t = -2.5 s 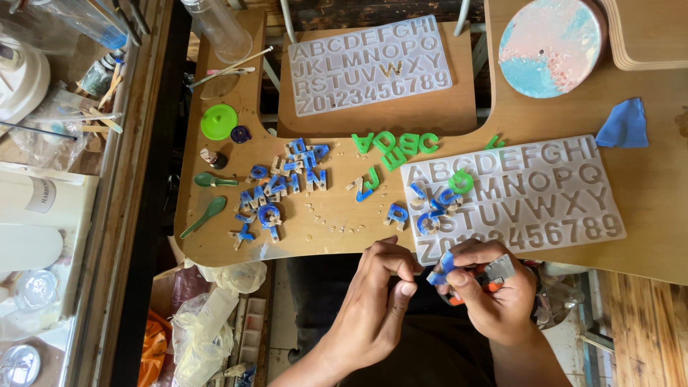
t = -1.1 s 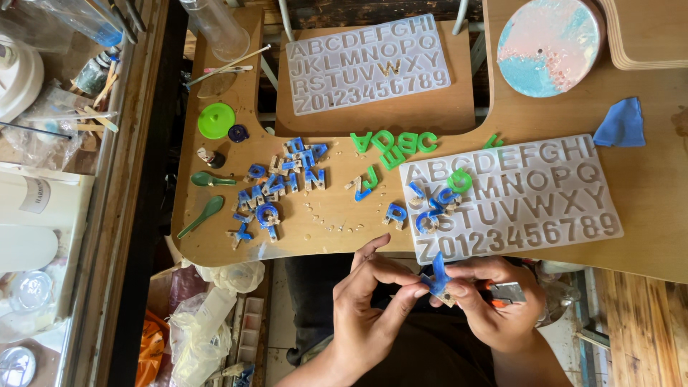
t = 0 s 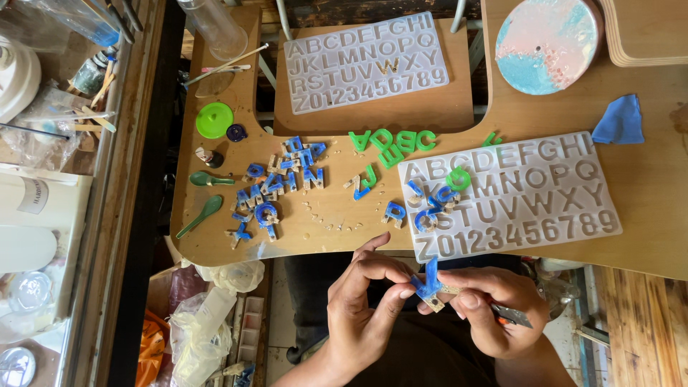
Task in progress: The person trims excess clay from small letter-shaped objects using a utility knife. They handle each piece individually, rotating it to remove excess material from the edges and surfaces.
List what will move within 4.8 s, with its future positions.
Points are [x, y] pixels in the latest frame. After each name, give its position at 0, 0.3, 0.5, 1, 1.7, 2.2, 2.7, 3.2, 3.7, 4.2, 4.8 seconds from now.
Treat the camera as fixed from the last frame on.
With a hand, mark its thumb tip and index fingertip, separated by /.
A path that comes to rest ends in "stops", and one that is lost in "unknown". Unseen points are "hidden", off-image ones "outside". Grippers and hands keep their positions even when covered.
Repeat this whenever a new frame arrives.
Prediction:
orange utility knife: [505, 313] [501, 311] [499, 307] [499, 312] [484, 329] [500, 312] [501, 305] [498, 315] [493, 305] [496, 287] [491, 283]
blue and beige letter K: [431, 287] [430, 284] [430, 277] [430, 282] [420, 294] [426, 287] [430, 291] [427, 297] [425, 279] [431, 263] [427, 257]
left hand: [410, 287]/[403, 281] [415, 290]/[403, 278] [442, 307]/[406, 268] [440, 317]/[402, 281] [416, 314]/[396, 289] [422, 312]/[400, 284] [411, 296]/[404, 290] [401, 302]/[395, 296] [402, 280]/[398, 278] [412, 266]/[404, 261] [404, 256]/[398, 260]
right hand: [464, 292]/[446, 276] [462, 290]/[447, 269] [460, 288]/[456, 270] [458, 296]/[462, 284] [445, 310]/[452, 298] [456, 295]/[461, 284] [459, 298]/[460, 287] [464, 313]/[457, 297] [455, 291]/[461, 285] [460, 270]/[467, 258] [455, 264]/[462, 253]

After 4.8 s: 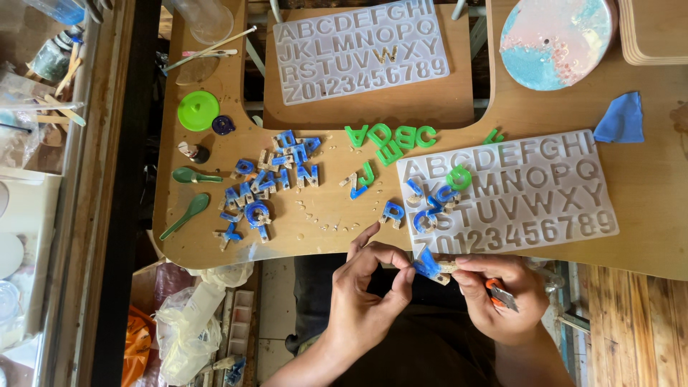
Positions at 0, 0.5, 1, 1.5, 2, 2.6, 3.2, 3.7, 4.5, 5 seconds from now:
orange utility knife: [499, 295] [526, 291] [524, 289] [520, 282] [517, 279] [515, 283] [517, 291] [525, 294] [510, 292] [499, 284]
blue and beige letter K: [433, 268] [452, 281] [454, 287] [457, 290] [455, 288] [451, 286] [448, 294] [453, 295] [446, 287] [451, 295]
left hand: [411, 269]/[405, 273] [424, 294]/[430, 282] [427, 298]/[436, 292] [439, 304]/[441, 299] [437, 305]/[440, 297] [430, 308]/[433, 296] [447, 316]/[435, 304] [440, 315]/[421, 299] [434, 304]/[428, 288] [454, 321]/[454, 307]
right hand: [462, 274]/[469, 262] [481, 278]/[480, 261] [474, 277]/[473, 259] [472, 272]/[467, 258] [470, 268]/[464, 255] [470, 272]/[467, 258] [469, 283]/[464, 267] [477, 283]/[471, 267] [472, 284]/[472, 275] [462, 275]/[462, 268]

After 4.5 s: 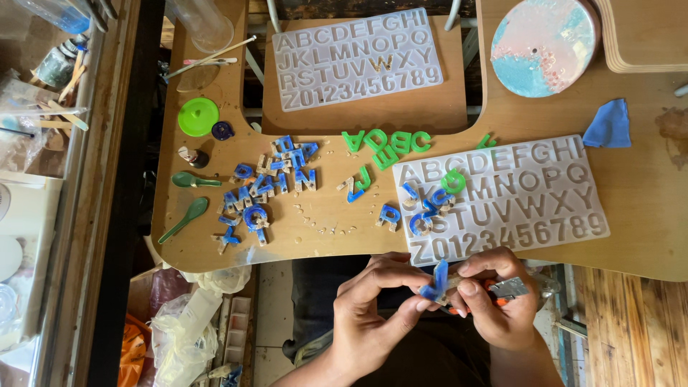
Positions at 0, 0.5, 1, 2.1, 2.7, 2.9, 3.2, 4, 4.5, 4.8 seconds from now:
orange utility knife: [503, 290] [492, 282] [495, 317] [475, 314] [476, 311] [478, 300] [477, 309] [477, 293] stops
blue and beige letter K: [441, 285] [445, 293] [432, 289] [425, 285] [423, 280] [424, 279] [418, 294] [416, 306] stops
left hand: [428, 300]/[423, 285] [448, 315]/[448, 302] [443, 300]/[432, 297] [440, 292]/[431, 294] [431, 281]/[421, 288] [439, 282]/[419, 286] [440, 326]/[445, 261] [438, 320]/[425, 286] stops
right hand: [467, 283]/[467, 274] [457, 274]/[456, 268] [446, 311]/[451, 294] [440, 307]/[442, 296] [433, 304]/[442, 284] [434, 291]/[437, 276] [435, 299]/[432, 287] [444, 312]/[438, 286] stops

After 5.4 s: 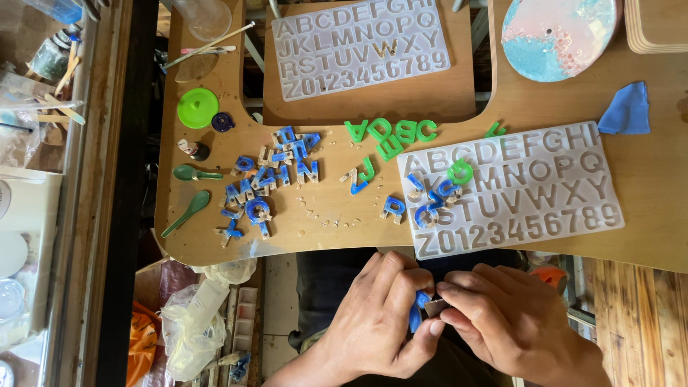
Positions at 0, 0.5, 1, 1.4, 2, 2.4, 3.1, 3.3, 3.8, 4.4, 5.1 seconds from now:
orange utility knife: [484, 293] [484, 294] [485, 294] [540, 264] [464, 285] [459, 286] [454, 290] [454, 290] [455, 290] [453, 294] [451, 298]
blue and beige letter K: [418, 309] [418, 308] [419, 308] [409, 295] [409, 280] [410, 283] [407, 285] [408, 286] [410, 288] [407, 290] [406, 294]
left hand: [441, 321]/[427, 286] [442, 322]/[427, 286] [441, 320]/[429, 287] [439, 327]/[420, 283] [434, 297]/[422, 261] [434, 295]/[422, 264] [433, 296]/[415, 272] [435, 296]/[416, 272] [437, 297]/[418, 271] [434, 300]/[415, 275] [433, 305]/[414, 279]
right hand: [449, 314]/[445, 287] [449, 313]/[444, 287] [449, 310]/[446, 287] [536, 277]/[537, 218] [451, 295]/[436, 259] [445, 297]/[436, 262] [440, 304]/[435, 263] [439, 306]/[433, 262] [441, 304]/[434, 262] [438, 309]/[432, 265] [439, 312]/[431, 270]

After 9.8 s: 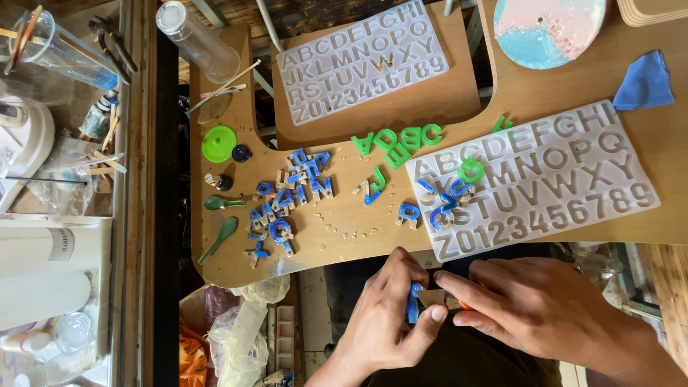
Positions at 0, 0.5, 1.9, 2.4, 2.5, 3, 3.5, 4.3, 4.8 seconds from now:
orange utility knife: [463, 301] [464, 301] [483, 266] [555, 247] [559, 243] [552, 253] [521, 250] [494, 252] [518, 269]
blue and beige letter K: [414, 302] [414, 302] [441, 285] [444, 214] [443, 192] [447, 161] stops
blue and beige letter N: [321, 188] [321, 188] [321, 188] [321, 188] [321, 188] [321, 188] [323, 185] [342, 207] [438, 254]
left hand: [440, 306]/[422, 286] [440, 308]/[422, 286] [453, 302]/[441, 273] [457, 219]/[438, 209] [452, 198]/[435, 185] [417, 188]/[405, 192] [335, 193]/[315, 186] [355, 221]/[338, 204] [446, 278]/[423, 243]
right hand: [456, 314]/[438, 276] [456, 314]/[440, 278] [454, 264]/[455, 272] [536, 226]/[528, 242] [538, 230]/[531, 243] [533, 241]/[537, 257] [496, 247]/[494, 255] [469, 252]/[457, 249] [470, 267]/[473, 239]

